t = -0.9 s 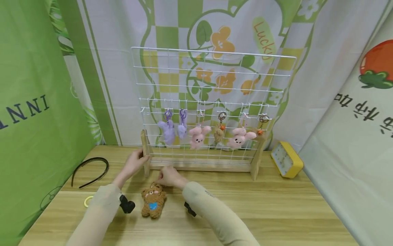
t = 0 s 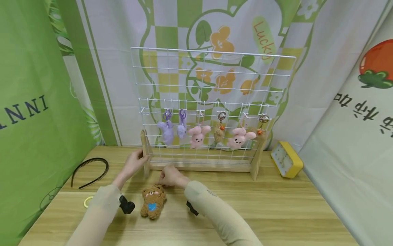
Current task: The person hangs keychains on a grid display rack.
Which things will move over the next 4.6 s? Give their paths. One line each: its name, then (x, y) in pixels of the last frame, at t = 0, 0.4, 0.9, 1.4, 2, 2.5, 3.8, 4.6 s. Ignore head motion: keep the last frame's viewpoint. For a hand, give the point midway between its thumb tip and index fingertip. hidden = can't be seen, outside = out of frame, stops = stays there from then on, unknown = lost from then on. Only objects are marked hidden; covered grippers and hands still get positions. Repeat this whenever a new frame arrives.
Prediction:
brown teddy bear keychain: (154, 202) (153, 202) (154, 203) (162, 167) (147, 139) (147, 135) stops
right hand: (164, 182) (165, 183) (162, 175) (161, 154) (148, 113) (148, 108) (150, 109) (184, 155)

